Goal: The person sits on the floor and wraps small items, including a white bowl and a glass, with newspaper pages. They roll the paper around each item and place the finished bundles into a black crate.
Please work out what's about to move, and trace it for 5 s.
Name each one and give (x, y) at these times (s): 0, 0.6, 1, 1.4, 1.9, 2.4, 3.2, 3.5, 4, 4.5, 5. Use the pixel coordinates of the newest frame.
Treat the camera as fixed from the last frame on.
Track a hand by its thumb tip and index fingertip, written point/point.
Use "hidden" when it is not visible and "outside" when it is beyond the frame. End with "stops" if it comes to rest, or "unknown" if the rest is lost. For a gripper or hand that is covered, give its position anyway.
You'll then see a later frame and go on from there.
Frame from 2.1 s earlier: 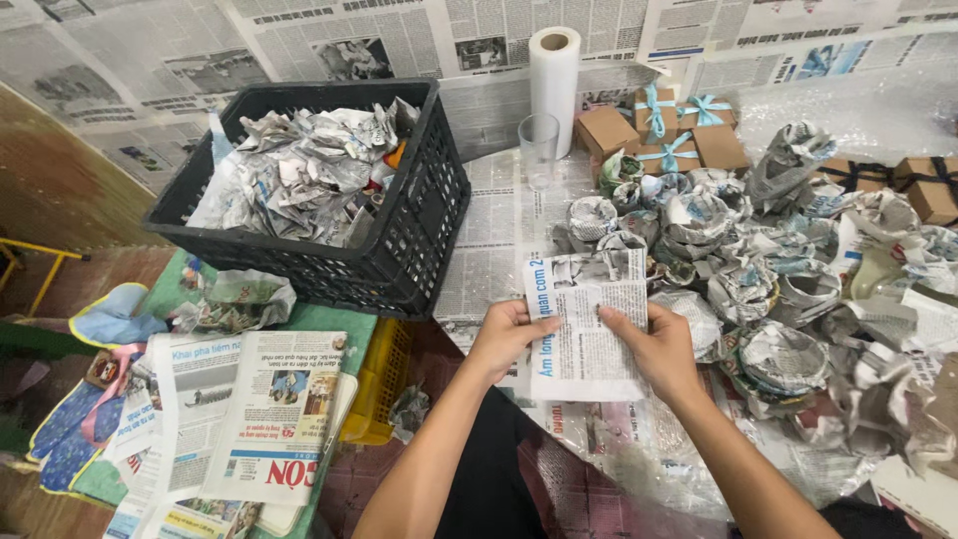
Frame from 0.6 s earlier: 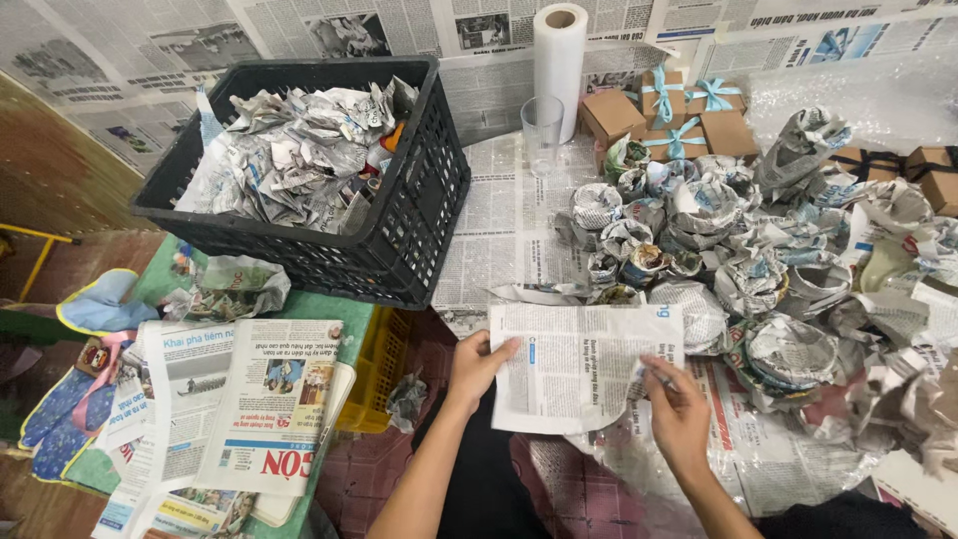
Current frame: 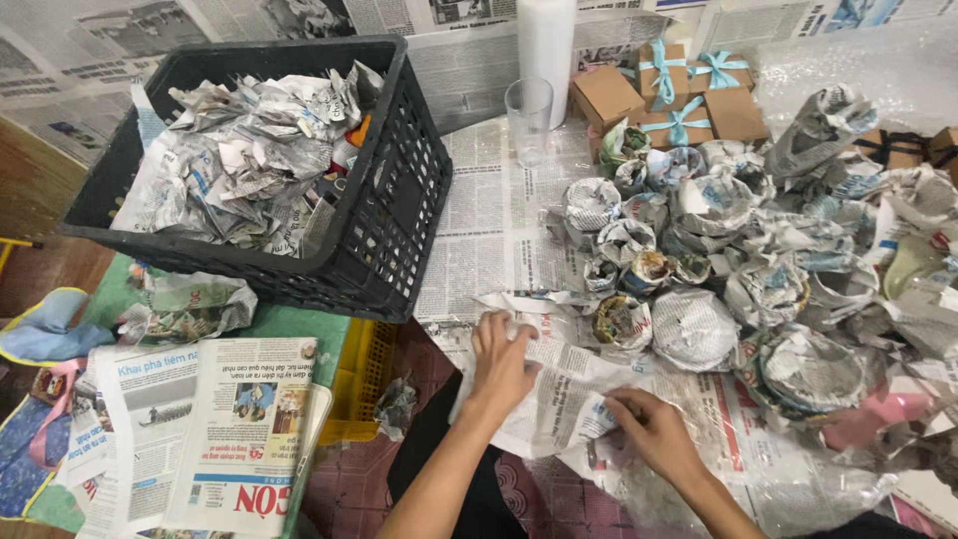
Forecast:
newspaper sheet with blue headline: (557, 386) (513, 308) (500, 263) (500, 266) (511, 293) (577, 411) (611, 436) (612, 447) (612, 445) (595, 439) (608, 424)
clear ribbed drinking glass: (528, 118) (528, 118) (536, 126) (540, 127) (529, 169) (577, 420) (601, 474) (600, 484) (596, 482) (591, 451) hidden
left hand: (538, 373)/(535, 339) (493, 304)/(489, 294) (496, 292)/(464, 246) (501, 293)/(461, 241) (510, 317)/(470, 250) (556, 443)/(547, 360) (541, 446)/(557, 400) (541, 503)/(568, 443) (582, 511)/(582, 451) (578, 470)/(562, 413) (585, 444)/(574, 410)
right hand: (610, 406)/(605, 398) (540, 243)/(521, 223) (506, 162)/(569, 130) (514, 146)/(552, 123) (503, 206)/(534, 157) (583, 478)/(584, 396) (613, 511)/(603, 443) (609, 518)/(600, 451) outside/(608, 445) (628, 485)/(622, 442) (602, 495)/(590, 456)

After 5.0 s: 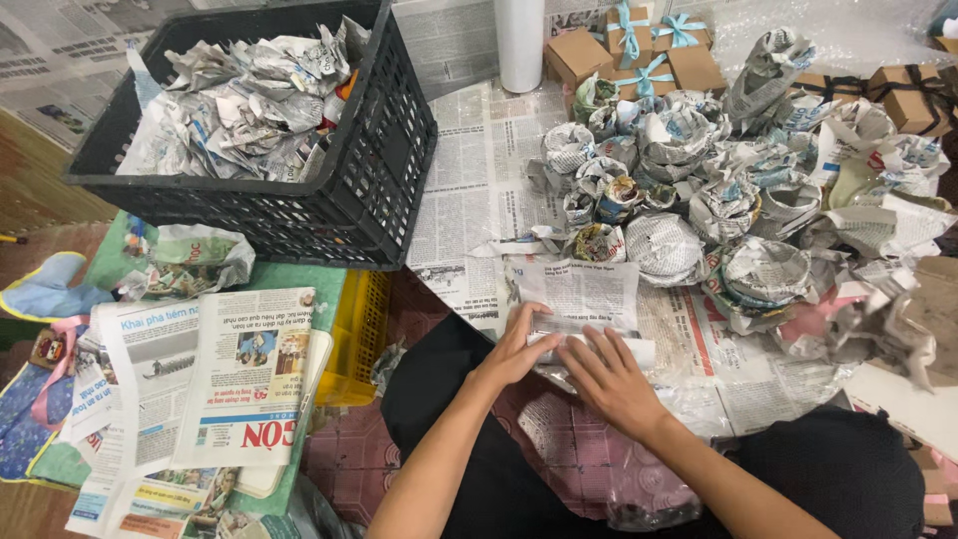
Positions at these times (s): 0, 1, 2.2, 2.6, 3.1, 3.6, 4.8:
newspaper sheet with blue headline: (576, 319) (563, 321) (564, 327) (561, 319) (557, 316) (554, 319) (575, 302)
left hand: (557, 337)/(547, 314) (555, 332)/(548, 314) (544, 359)/(555, 302) (546, 358)/(541, 293) (541, 345)/(536, 294) (545, 348)/(552, 296) (536, 304)/(536, 276)
right hand: (574, 382)/(561, 345) (566, 372)/(566, 318) (557, 339)/(561, 301) (567, 356)/(570, 292) (570, 349)/(569, 295) (567, 348)/(567, 291) (568, 346)/(598, 290)

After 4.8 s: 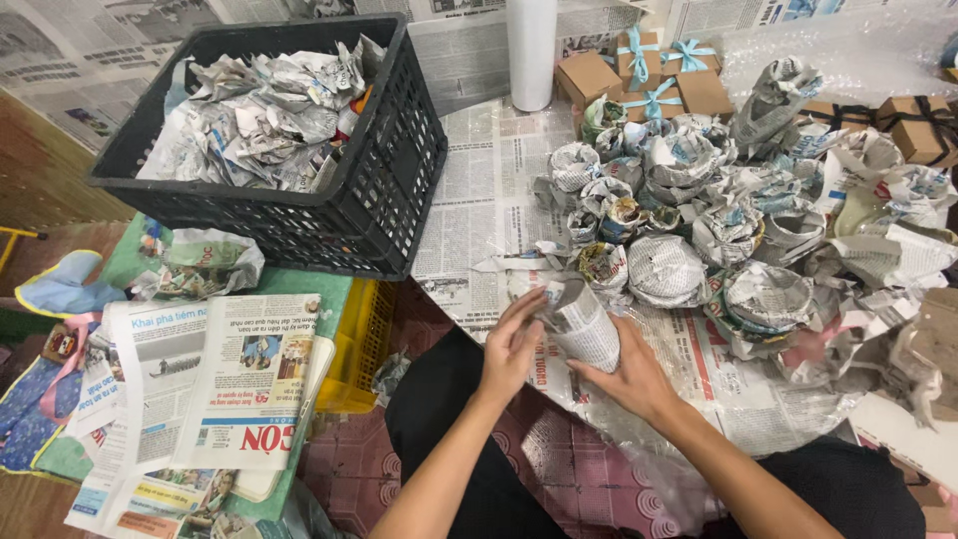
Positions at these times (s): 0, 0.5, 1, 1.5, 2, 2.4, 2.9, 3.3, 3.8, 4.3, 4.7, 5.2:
newspaper sheet with blue headline: (581, 323) (593, 351) (605, 356) (621, 338) (626, 335) (610, 339) (617, 351) (603, 341) (596, 330) (595, 316) (611, 316) (583, 324)
left hand: (541, 324)/(543, 296) (564, 319)/(558, 304) (582, 331)/(577, 334) (600, 328)/(603, 308) (610, 308)/(603, 312) (605, 307)/(578, 290) (612, 295)/(607, 290) (606, 296)/(633, 297) (603, 336)/(607, 309) (634, 311)/(581, 282) (634, 326)/(590, 282) (577, 303)/(560, 270)
right hand: (572, 367)/(603, 312) (579, 392)/(600, 351) (582, 393)/(618, 343) (597, 373)/(652, 322) (609, 375)/(655, 323) (598, 383)/(637, 326) (600, 388)/(634, 334) (587, 382)/(623, 336) (593, 374)/(590, 352) (604, 388)/(631, 323) (602, 381)/(615, 332) (584, 384)/(605, 324)

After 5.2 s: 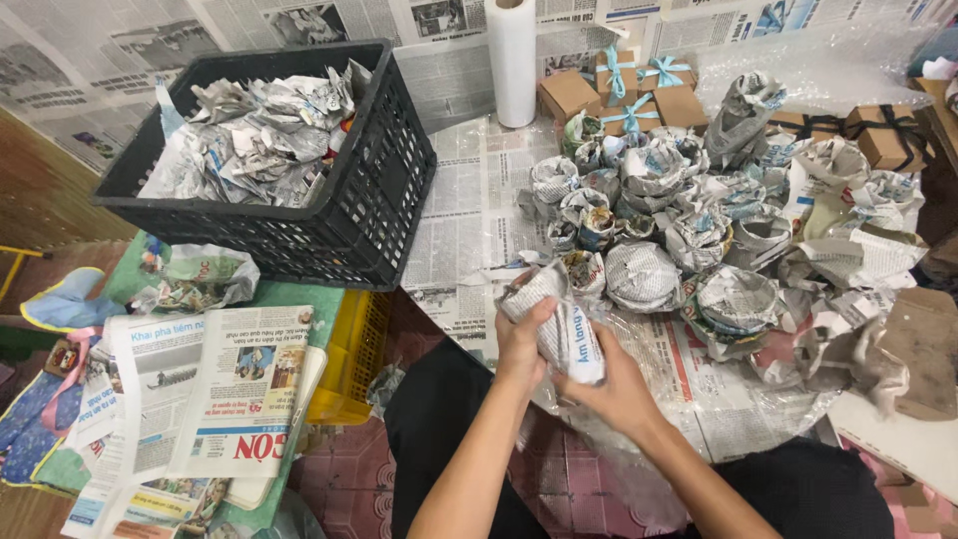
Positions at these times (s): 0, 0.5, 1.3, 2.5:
newspaper sheet with blue headline: (558, 323) (546, 317) (506, 301) (500, 195)
left hand: (550, 303)/(536, 273) (533, 290)/(526, 281) (492, 275)/(482, 271) (515, 215)/(488, 174)
right hand: (560, 382)/(581, 324) (565, 374)/(572, 331) (543, 347)/(549, 301) (512, 232)/(526, 202)

